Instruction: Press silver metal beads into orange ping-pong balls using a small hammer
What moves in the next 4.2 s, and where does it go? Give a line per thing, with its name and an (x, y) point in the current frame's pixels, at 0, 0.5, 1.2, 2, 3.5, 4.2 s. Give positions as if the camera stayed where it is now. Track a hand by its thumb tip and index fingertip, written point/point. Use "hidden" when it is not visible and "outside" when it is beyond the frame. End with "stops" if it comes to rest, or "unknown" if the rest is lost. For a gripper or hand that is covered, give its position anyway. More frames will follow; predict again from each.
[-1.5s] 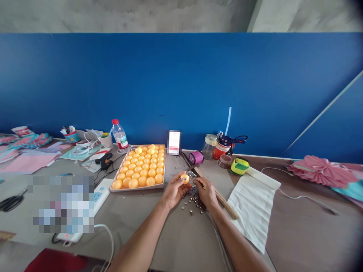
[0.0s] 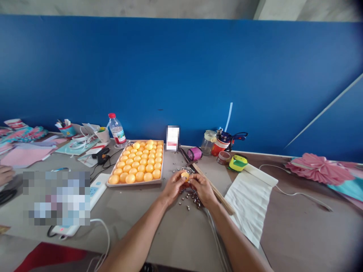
right hand: (189, 178)/(189, 180) (189, 179)/(190, 181) (188, 179)/(190, 180) (196, 182)/(193, 184) (190, 178)/(188, 176) (189, 179)/(189, 180)

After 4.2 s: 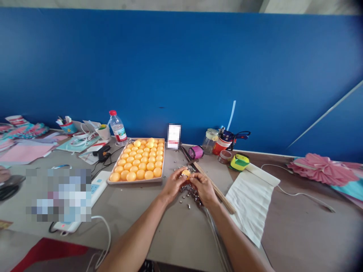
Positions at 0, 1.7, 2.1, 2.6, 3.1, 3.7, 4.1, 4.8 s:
right hand: (190, 177)/(190, 178) (196, 174)/(195, 174) (195, 183)/(193, 181) (193, 182)/(190, 180) (195, 180)/(192, 181) (197, 178)/(194, 179) stops

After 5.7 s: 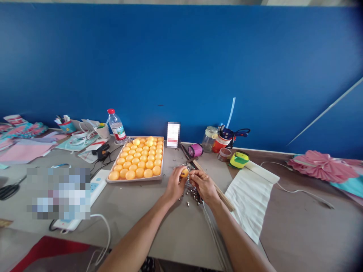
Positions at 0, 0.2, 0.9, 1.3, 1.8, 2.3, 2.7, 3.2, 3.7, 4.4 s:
right hand: (191, 175)/(190, 174) (190, 175)/(190, 174) (189, 177)/(189, 177) (188, 177)/(190, 177) (195, 177)/(192, 174) (195, 179)/(191, 180) (195, 175)/(190, 172) (194, 174)/(192, 173) (190, 181)/(187, 183) (194, 173)/(192, 174)

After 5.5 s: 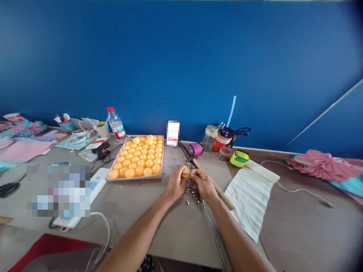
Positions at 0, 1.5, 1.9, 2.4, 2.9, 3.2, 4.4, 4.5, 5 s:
right hand: (190, 174)/(191, 175) (189, 173)/(192, 173) (195, 177)/(192, 174) (194, 179)/(192, 180) (197, 177)/(195, 178) (193, 171)/(193, 173) (193, 172)/(193, 171) (192, 173)/(192, 173) (189, 175)/(190, 176)

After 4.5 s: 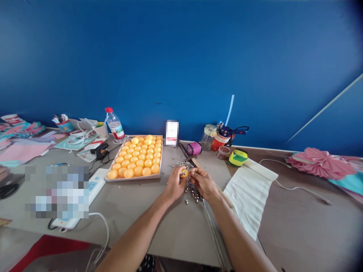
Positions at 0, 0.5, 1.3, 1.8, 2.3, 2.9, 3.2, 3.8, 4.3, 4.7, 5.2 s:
orange ping-pong ball with silver studs: (184, 173) (185, 175) (188, 177) (182, 172) (182, 171) (176, 165) (175, 165) (177, 166) (182, 170) stops
left hand: (186, 176)/(187, 169) (186, 178)/(188, 170) (186, 179)/(192, 173) (186, 175)/(185, 168) (186, 174)/(184, 168) (176, 165)/(178, 163) (171, 162)/(178, 164) (174, 164)/(179, 164) (185, 174)/(183, 164) stops
right hand: (191, 172)/(191, 172) (188, 174)/(189, 176) (187, 175)/(191, 177) (196, 172)/(194, 170) (194, 178)/(191, 179) (195, 179)/(192, 180) (191, 179)/(190, 177) (190, 180)/(188, 178) (189, 179)/(188, 177) (191, 177)/(189, 180) (190, 179)/(187, 180)

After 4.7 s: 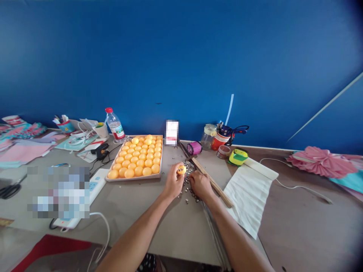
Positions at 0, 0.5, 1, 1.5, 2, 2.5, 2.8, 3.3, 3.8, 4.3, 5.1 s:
left hand: (184, 175)/(184, 165) (184, 174)/(182, 165) (184, 173)/(182, 165) (184, 174)/(182, 165) (184, 175)/(184, 167) (185, 175)/(186, 167) (186, 176)/(187, 167) (185, 177)/(190, 168) (186, 177)/(190, 169) (184, 174)/(184, 167) (183, 173)/(185, 165)
right hand: (192, 177)/(189, 180) (190, 179)/(187, 180) (194, 170)/(193, 169) (195, 171)/(198, 168) (194, 171)/(197, 169) (190, 174)/(191, 174) (189, 174)/(190, 175) (189, 175)/(191, 176) (189, 174)/(192, 175) (192, 179)/(190, 177) (191, 171)/(192, 174)

